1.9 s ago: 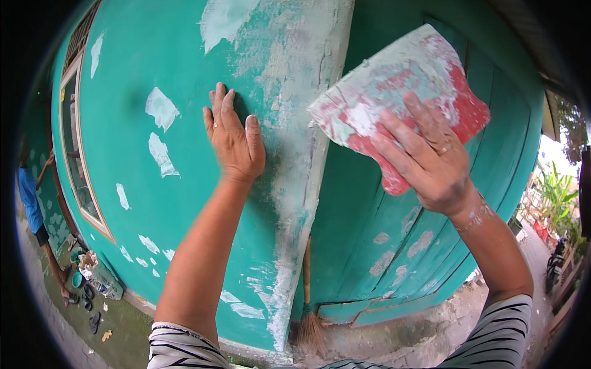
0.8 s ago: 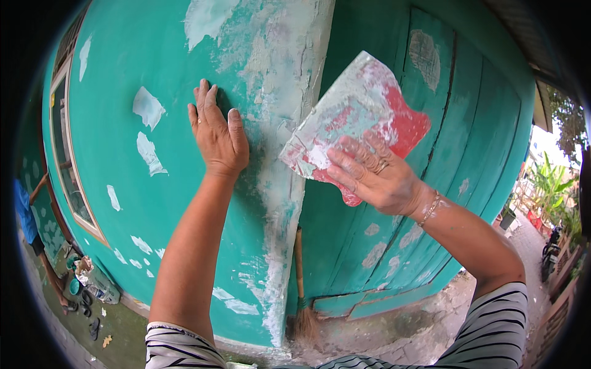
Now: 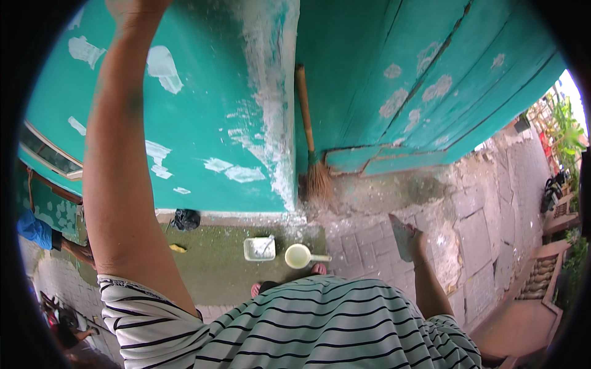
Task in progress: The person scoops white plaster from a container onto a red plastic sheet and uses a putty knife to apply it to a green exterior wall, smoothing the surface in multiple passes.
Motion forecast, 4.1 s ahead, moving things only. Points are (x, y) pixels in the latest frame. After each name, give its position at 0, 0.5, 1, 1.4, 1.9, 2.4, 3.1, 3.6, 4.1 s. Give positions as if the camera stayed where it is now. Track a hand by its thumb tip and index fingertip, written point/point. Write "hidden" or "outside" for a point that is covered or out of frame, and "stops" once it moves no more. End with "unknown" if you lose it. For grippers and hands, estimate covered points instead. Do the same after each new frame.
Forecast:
red plastic spreader sheet: (404, 238) (311, 253) (239, 267) (234, 263) (235, 262) (247, 251) stops
right hand: (409, 232)/(409, 228) (326, 257)/(325, 255) (243, 282)/(241, 284) (276, 249)/(277, 244) (275, 256)/(277, 255) (273, 259)/(274, 256) (278, 258)/(279, 255) (272, 262)/(271, 257) (284, 251)/(283, 248)

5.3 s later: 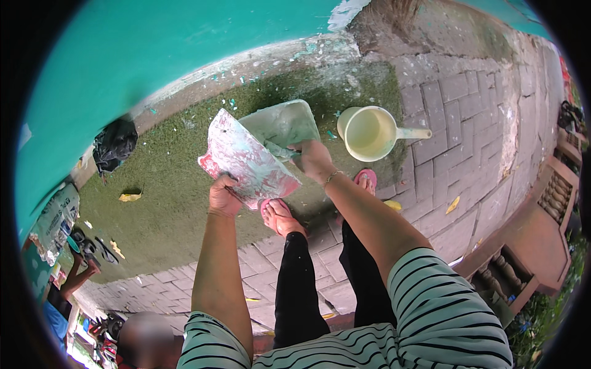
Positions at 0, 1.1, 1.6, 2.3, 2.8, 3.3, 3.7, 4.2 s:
red plastic spreader sheet: (245, 161) (246, 172) outside hidden hidden hidden hidden hidden
putty knife: (290, 153) (322, 172) (496, 352) hidden hidden hidden hidden hidden
left hand: (232, 181)/(241, 160) (224, 205)/(217, 162) outside/(74, 289) unknown
right hand: (294, 159)/(291, 148) (373, 194)/(365, 170) (500, 331)/(525, 337) unknown

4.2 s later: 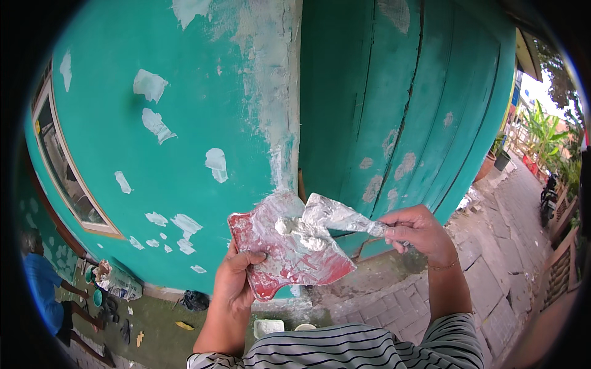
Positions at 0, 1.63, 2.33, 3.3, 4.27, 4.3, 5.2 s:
red plastic spreader sheet: (286, 247) (269, 263) (274, 269) (270, 268) (264, 264) stops
putty knife: (356, 221) (325, 266) (335, 266) (323, 273) (321, 265) (324, 265) (325, 248)
left hand: (263, 259)/(257, 220) (254, 278)/(238, 242) (260, 285)/(245, 249) (257, 286)/(238, 249) (250, 284)/(234, 247) stops
right hand: (387, 235)/(377, 228) (364, 278)/(352, 264) (368, 268)/(359, 260) (350, 283)/(342, 267) (345, 278)/(337, 261) (350, 278)/(342, 260) (358, 264)/(347, 249)

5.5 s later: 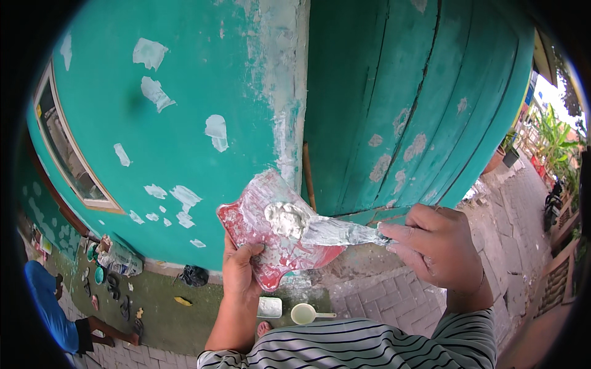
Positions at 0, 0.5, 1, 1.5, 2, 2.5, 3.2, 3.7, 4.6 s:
red plastic spreader sheet: (277, 230) (278, 233) (278, 232) (260, 241) (211, 231) (227, 211) (231, 204) (195, 198) (191, 194)
putty knife: (356, 234) (365, 233) (362, 234) (343, 242) (275, 267) (357, 167) (327, 42) (338, 27) (365, 32)
left hand: (259, 249)/(245, 211) (256, 251)/(242, 212) (256, 255)/(241, 211) (237, 258)/(226, 219) (198, 256)/(182, 212) (202, 235)/(191, 193) (220, 239)/(190, 207) (179, 223)/(164, 199) (175, 223)/(159, 191)
right hand: (402, 248)/(392, 230) (410, 243)/(402, 225) (397, 242)/(397, 223) (381, 259)/(370, 233) (314, 309)/(307, 289) (409, 215)/(437, 203) (364, 44)/(361, 42) (374, 29)/(372, 29) (411, 33)/(408, 31)

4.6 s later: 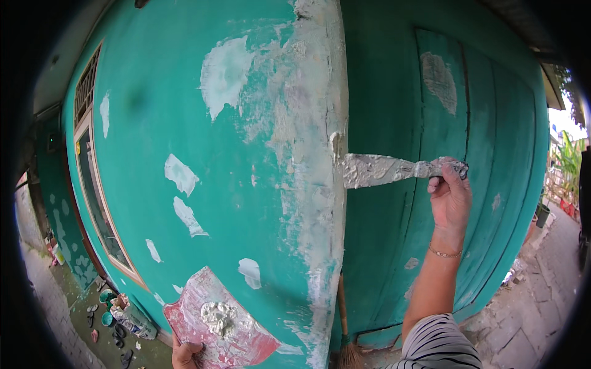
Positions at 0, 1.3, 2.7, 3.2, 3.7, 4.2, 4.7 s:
red plastic spreader sheet: (217, 325) (253, 331) (212, 328) (210, 327) (222, 333) (228, 341) (223, 338)
putty knife: (403, 170) (405, 140) (368, 82) (390, 56) (426, 251) (358, 309) (338, 324)
left hand: (199, 349)/(186, 311) (232, 346)/(223, 315) (192, 346)/(186, 315) (191, 345)/(185, 313) (203, 345)/(201, 316) (207, 347)/(209, 328) (204, 346)/(207, 324)
right hand: (450, 166)/(446, 162) (448, 133)/(455, 113) (378, 37)/(387, 37) (421, 10)/(423, 15) (489, 250)/(469, 240) (388, 344)/(376, 326) outside/(320, 356)

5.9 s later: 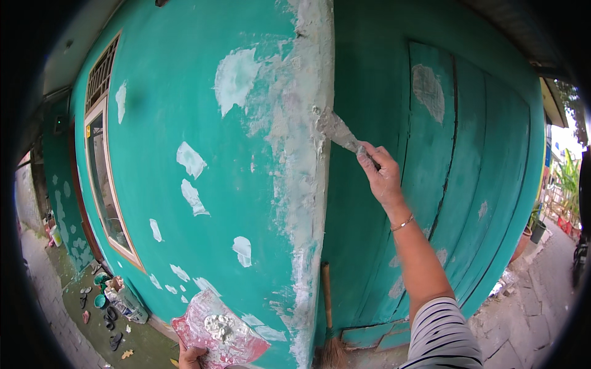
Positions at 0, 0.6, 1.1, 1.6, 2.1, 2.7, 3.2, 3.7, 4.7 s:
red plastic spreader sheet: (218, 332) (228, 325) (221, 326) (203, 323) (201, 321) (198, 320) (190, 321) (196, 326) (222, 339)
putty knife: (353, 143) (369, 150) (353, 115) (332, 136) (344, 157) (326, 153) (345, 205) (336, 154) (329, 91)
left hand: (205, 350)/(197, 324) (214, 344)/(202, 313) (209, 344)/(198, 315) (190, 338)/(184, 310) (186, 334)/(183, 306) (184, 333)/(181, 307) (176, 333)/(173, 310) (185, 342)/(179, 315) (215, 356)/(199, 330)
right hand: (358, 156)/(360, 143) (382, 166)/(383, 154) (371, 154)/(364, 127) (346, 171)/(349, 148) (342, 184)/(347, 172) (324, 187)/(329, 163) (343, 246)/(352, 216) (363, 150)/(356, 137) (349, 83)/(346, 70)

